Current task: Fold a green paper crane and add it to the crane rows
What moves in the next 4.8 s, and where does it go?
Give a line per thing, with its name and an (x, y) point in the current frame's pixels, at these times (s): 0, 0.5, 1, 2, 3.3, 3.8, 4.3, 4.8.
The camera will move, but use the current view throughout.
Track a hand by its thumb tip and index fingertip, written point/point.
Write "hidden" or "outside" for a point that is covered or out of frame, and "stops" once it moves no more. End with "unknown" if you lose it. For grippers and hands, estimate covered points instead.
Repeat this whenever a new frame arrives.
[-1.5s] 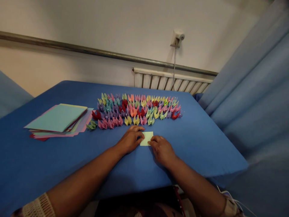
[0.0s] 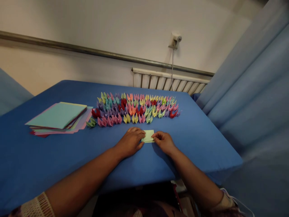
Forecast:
left hand: (144, 143)/(147, 139) (146, 142)/(147, 140) (145, 139)/(145, 141) (146, 140)/(146, 141) (148, 148)/(149, 146) (146, 144)/(148, 144) (145, 140)/(146, 142) (143, 138)/(143, 138)
right hand: (154, 138)/(151, 138) (153, 139)/(151, 137) (152, 136)/(152, 136) (153, 135)/(150, 132) (153, 147)/(150, 141) (148, 145)/(148, 140) (151, 140)/(150, 140) (151, 137)/(152, 138)

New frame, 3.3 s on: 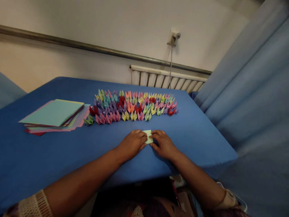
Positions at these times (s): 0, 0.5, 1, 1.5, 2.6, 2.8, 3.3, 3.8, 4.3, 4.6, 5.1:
light green origami paper: (148, 137) (145, 134) (145, 132) (145, 132) (146, 132) (145, 131) (142, 132) (142, 133) (138, 131) (136, 129) (142, 134)
left hand: (147, 145)/(147, 143) (144, 141)/(146, 141) (143, 137)/(145, 139) (141, 136)/(142, 136) (142, 138)/(144, 139) (141, 135)/(142, 137) (140, 136)/(146, 124) (141, 136)/(146, 125) (142, 134)/(138, 134) (141, 128)/(140, 129) (143, 132)/(141, 134)
right hand: (152, 144)/(149, 138) (147, 142)/(146, 138) (149, 137)/(148, 138) (149, 135)/(150, 136) (152, 135)/(153, 130) (147, 134)/(151, 129) (146, 136)/(147, 134) (147, 135)/(147, 135) (143, 131)/(142, 128) (138, 131)/(141, 132) (145, 125)/(147, 130)

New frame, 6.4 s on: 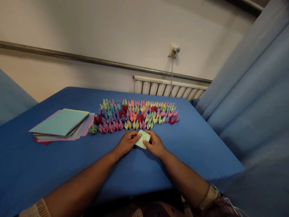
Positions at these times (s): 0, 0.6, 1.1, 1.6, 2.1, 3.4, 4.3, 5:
light green origami paper: (143, 139) (142, 139) (146, 139) (146, 141) (143, 134) (144, 133) (145, 136) (143, 142)
left hand: (143, 135)/(141, 140) (141, 133)/(141, 137) (145, 143)/(146, 129) (144, 142)/(147, 138) (140, 132)/(141, 128) (141, 132)/(141, 127) (147, 143)/(145, 130) (139, 137)/(142, 135)
right hand: (143, 142)/(143, 133) (145, 138)/(144, 134) (149, 133)/(147, 134) (150, 133)/(147, 133) (148, 141)/(147, 127) (149, 137)/(148, 127) (145, 138)/(147, 131) (146, 143)/(143, 140)

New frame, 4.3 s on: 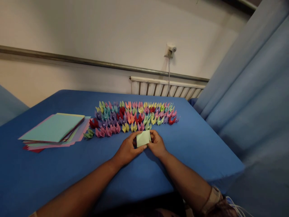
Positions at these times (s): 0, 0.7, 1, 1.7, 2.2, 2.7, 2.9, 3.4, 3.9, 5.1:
light green origami paper: (144, 139) (141, 145) (143, 146) (145, 148) (146, 145) (146, 144) (145, 144) (146, 143) (141, 146) (141, 146)
left hand: (146, 147)/(143, 133) (138, 140)/(140, 137) (140, 141)/(142, 141) (141, 143)/(145, 144) (141, 139)/(138, 139) (137, 134)/(140, 138) (141, 138)/(139, 139) (144, 140)/(142, 138) (142, 143)/(141, 140) (145, 141)/(142, 139)
right hand: (144, 141)/(146, 134) (145, 146)/(142, 143) (146, 146)/(144, 143) (144, 141)/(144, 143) (145, 141)/(148, 142) (146, 140)/(149, 143) (146, 141)/(149, 144) (146, 138)/(146, 140) (143, 141)/(143, 143) (142, 139)/(143, 142)

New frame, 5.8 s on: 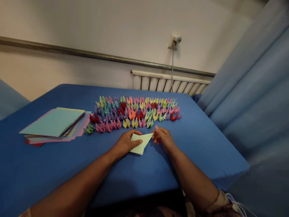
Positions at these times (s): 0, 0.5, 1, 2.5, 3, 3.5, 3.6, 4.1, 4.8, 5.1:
left hand: (145, 141)/(142, 136) (139, 144)/(146, 135) (146, 143)/(147, 144) (146, 147)/(145, 144) (144, 144)/(144, 146) (145, 147)/(143, 145) (145, 147)/(143, 145) (144, 143)/(144, 146) stops
right hand: (154, 127)/(153, 135) (152, 141)/(152, 139) (157, 151)/(151, 145) (158, 149)/(156, 143) (155, 152)/(151, 145) stops

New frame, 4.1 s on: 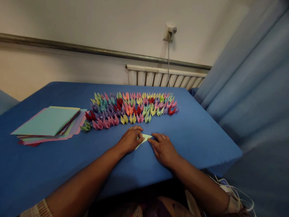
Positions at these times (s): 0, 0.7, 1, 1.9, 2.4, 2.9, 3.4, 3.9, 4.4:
light green origami paper: (144, 139) (144, 139) (144, 138) (144, 139) (141, 139) (140, 140) (135, 145) (138, 133) (140, 132)
left hand: (142, 138)/(142, 140) (143, 137)/(142, 140) (143, 137)/(143, 139) (143, 138)/(145, 138) (141, 139)/(142, 132) (140, 140)/(143, 133) (142, 138)/(142, 139) (139, 128)/(137, 129) (141, 131)/(136, 128)
right hand: (153, 146)/(148, 139) (153, 145)/(148, 137) (153, 145)/(149, 138) (150, 145)/(151, 135) (146, 138)/(149, 134) (144, 135)/(146, 138) (141, 137)/(144, 138) (136, 137)/(139, 138) (142, 131)/(144, 132)

